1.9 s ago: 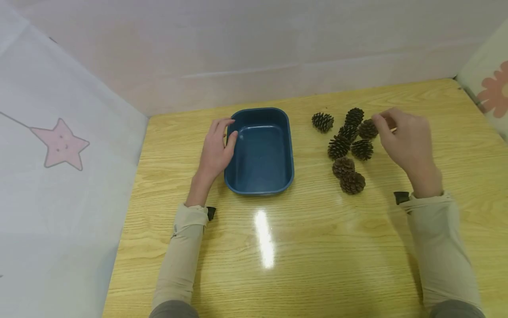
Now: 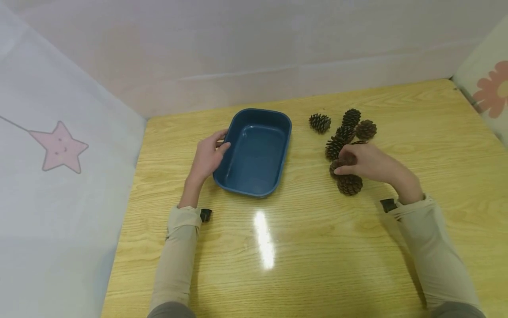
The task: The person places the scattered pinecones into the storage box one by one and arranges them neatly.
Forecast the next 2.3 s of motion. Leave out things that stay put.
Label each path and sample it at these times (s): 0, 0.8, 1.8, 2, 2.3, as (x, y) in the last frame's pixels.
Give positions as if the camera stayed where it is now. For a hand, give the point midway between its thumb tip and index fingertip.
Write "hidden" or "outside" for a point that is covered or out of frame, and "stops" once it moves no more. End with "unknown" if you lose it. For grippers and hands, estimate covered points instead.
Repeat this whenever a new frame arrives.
brown pinecone: (340, 168) (337, 166) (336, 155) (338, 153) (341, 147)
dark brown pinecone: (349, 184) (344, 182) (337, 172) (338, 171) (327, 173)
right hand: (329, 166) (325, 163) (326, 155) (327, 154) (332, 147)

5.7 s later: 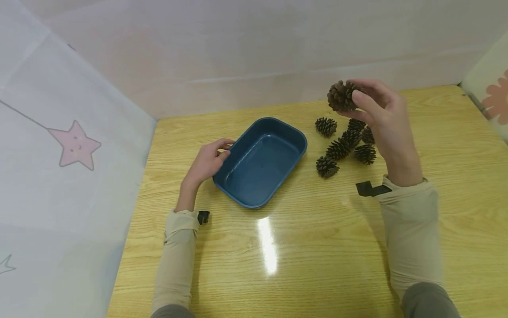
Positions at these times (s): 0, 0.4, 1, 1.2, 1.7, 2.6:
brown pinecone: (341, 97) (339, 98) (335, 100) (334, 102) (329, 105) (310, 111)
right hand: (342, 87) (340, 89) (336, 91) (334, 93) (328, 95) (309, 103)

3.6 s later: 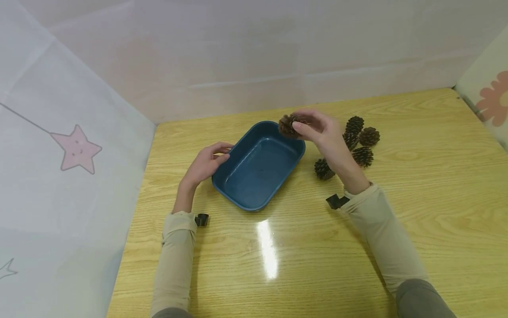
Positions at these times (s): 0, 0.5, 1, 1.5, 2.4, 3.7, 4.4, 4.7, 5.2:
brown pinecone: (291, 126) (286, 130) (281, 136) (274, 145) (267, 160) (268, 168) stops
right hand: (287, 119) (282, 123) (276, 129) (266, 141) (256, 160) (267, 146) (288, 130) (292, 128) (297, 127)

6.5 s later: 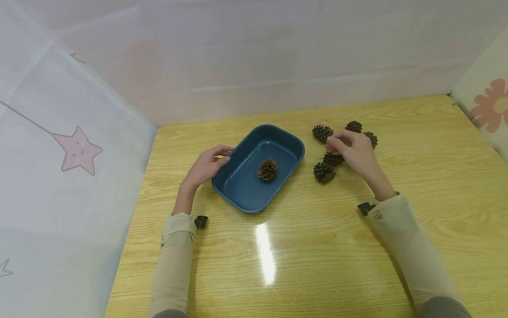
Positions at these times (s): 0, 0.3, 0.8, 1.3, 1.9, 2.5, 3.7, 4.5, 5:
right hand: (320, 140) (324, 142) (323, 143) (322, 143) (320, 147) (316, 153) (311, 172) (312, 178) (312, 163)

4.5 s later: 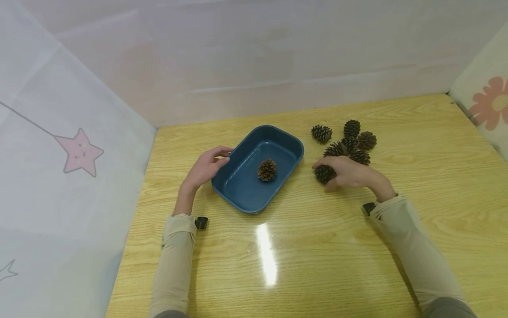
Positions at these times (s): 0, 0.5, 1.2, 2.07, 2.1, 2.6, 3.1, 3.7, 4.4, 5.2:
dark brown pinecone: (325, 174) (326, 162) (318, 141) (303, 130) (303, 130) (305, 130) (303, 132) (302, 133) (298, 135) (295, 137)
right hand: (311, 178) (311, 163) (305, 139) (290, 123) (290, 123) (292, 124) (290, 125) (289, 128) (285, 131) (281, 135)

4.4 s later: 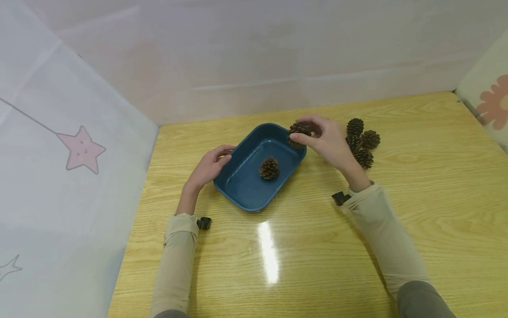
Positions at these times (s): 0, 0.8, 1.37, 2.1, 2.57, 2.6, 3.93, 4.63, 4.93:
dark brown pinecone: (301, 133) (298, 136) (296, 138) (294, 141) (292, 142) (292, 142) (290, 146) stops
right hand: (287, 129) (284, 133) (282, 135) (279, 139) (277, 140) (277, 140) (274, 145) stops

